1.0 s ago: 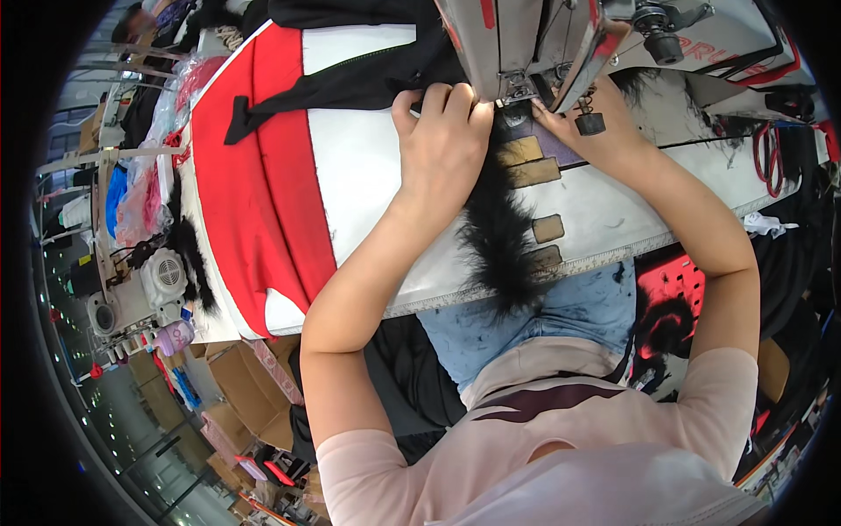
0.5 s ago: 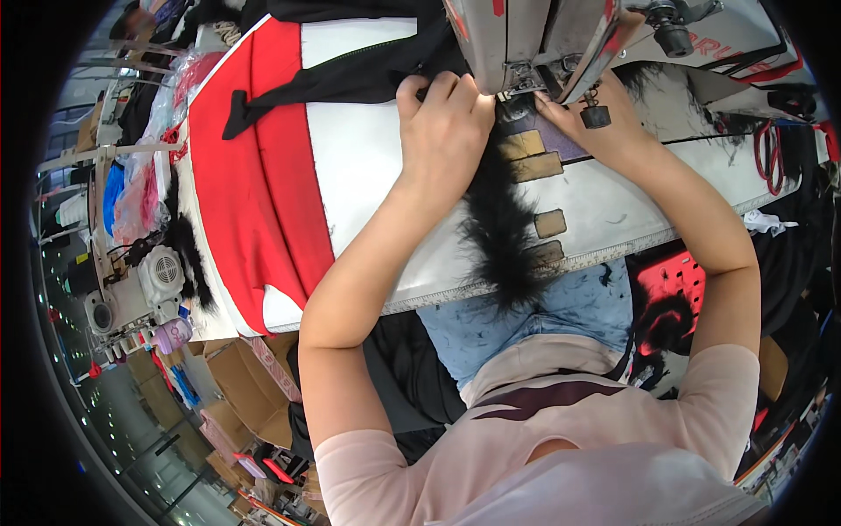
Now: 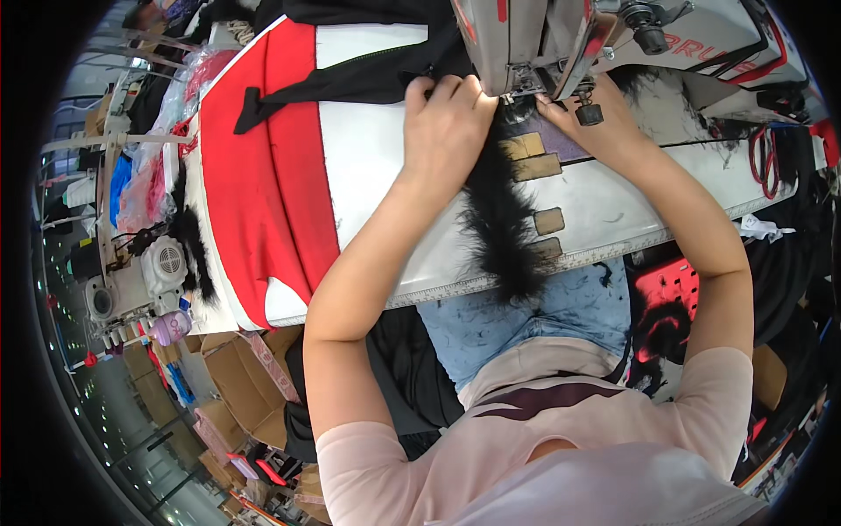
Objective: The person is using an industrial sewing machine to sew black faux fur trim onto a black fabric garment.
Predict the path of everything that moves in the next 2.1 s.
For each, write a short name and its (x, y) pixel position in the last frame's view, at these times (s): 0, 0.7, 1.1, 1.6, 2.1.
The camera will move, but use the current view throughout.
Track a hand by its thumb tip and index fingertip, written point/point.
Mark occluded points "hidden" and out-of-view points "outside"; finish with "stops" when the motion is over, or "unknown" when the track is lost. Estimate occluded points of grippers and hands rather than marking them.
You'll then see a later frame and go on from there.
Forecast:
black faux fur trim: (497, 208) (503, 219) (475, 210) (482, 210) (487, 210)
left hand: (480, 110)/(482, 106) (474, 156)/(472, 145) (466, 118)/(482, 98) (479, 125)/(497, 101) (489, 122)/(493, 114)
right hand: (541, 100)/(544, 82) (541, 105)/(553, 96) (579, 105)/(584, 90) (548, 127)/(518, 103) (535, 117)/(534, 96)

